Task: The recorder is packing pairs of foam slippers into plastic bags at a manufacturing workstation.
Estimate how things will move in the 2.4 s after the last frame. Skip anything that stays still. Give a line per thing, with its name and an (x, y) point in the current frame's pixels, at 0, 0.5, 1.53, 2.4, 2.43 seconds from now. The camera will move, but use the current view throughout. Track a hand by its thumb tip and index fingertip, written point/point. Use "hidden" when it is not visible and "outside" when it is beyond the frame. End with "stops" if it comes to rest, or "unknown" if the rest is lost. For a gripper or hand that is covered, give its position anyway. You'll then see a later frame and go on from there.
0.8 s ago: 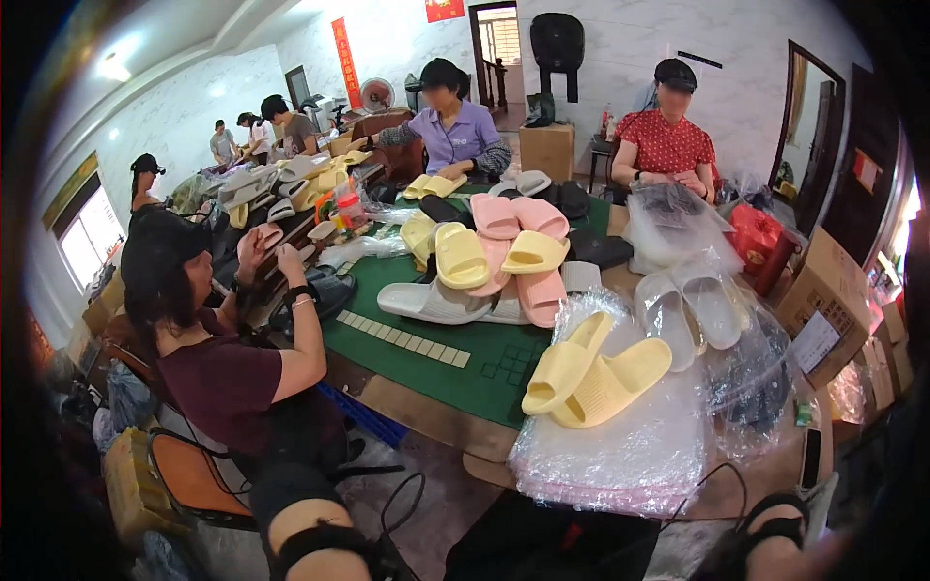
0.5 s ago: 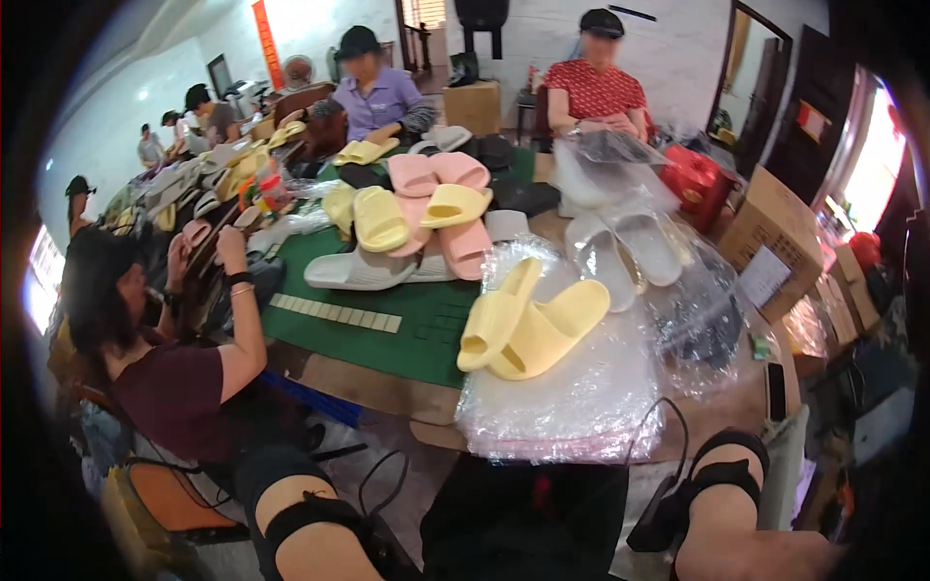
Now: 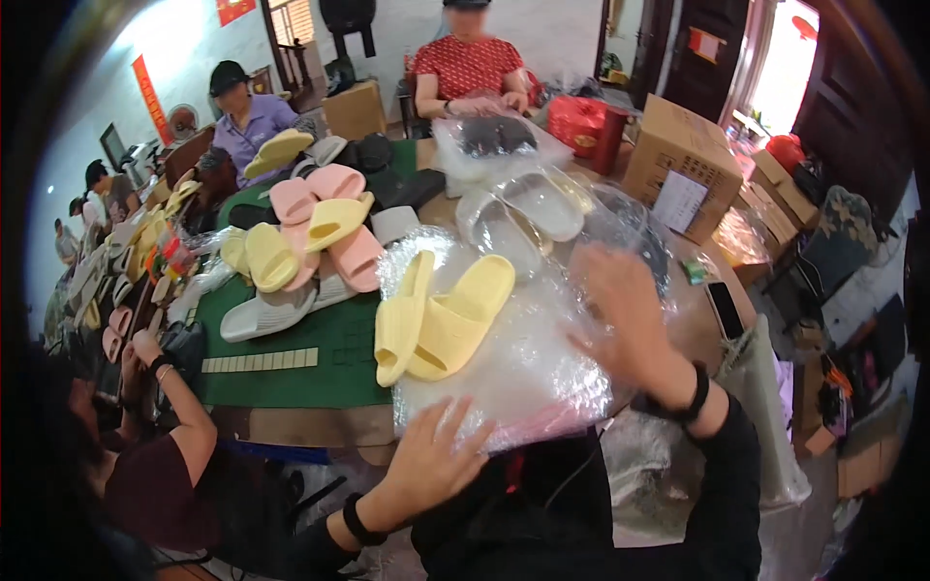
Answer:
stack of slippers packed in clear plastic bags: (541, 218) (540, 215) (556, 233) (700, 231) (708, 239)
left hand: (486, 465)/(496, 431) (503, 450)/(502, 417) (497, 452)/(499, 418) (563, 494)/(585, 468) (572, 497)/(595, 473)
right hand: (571, 329)/(581, 282) (582, 210)/(588, 203) (614, 244)/(623, 248) (748, 184)/(746, 177) (777, 199)/(775, 191)

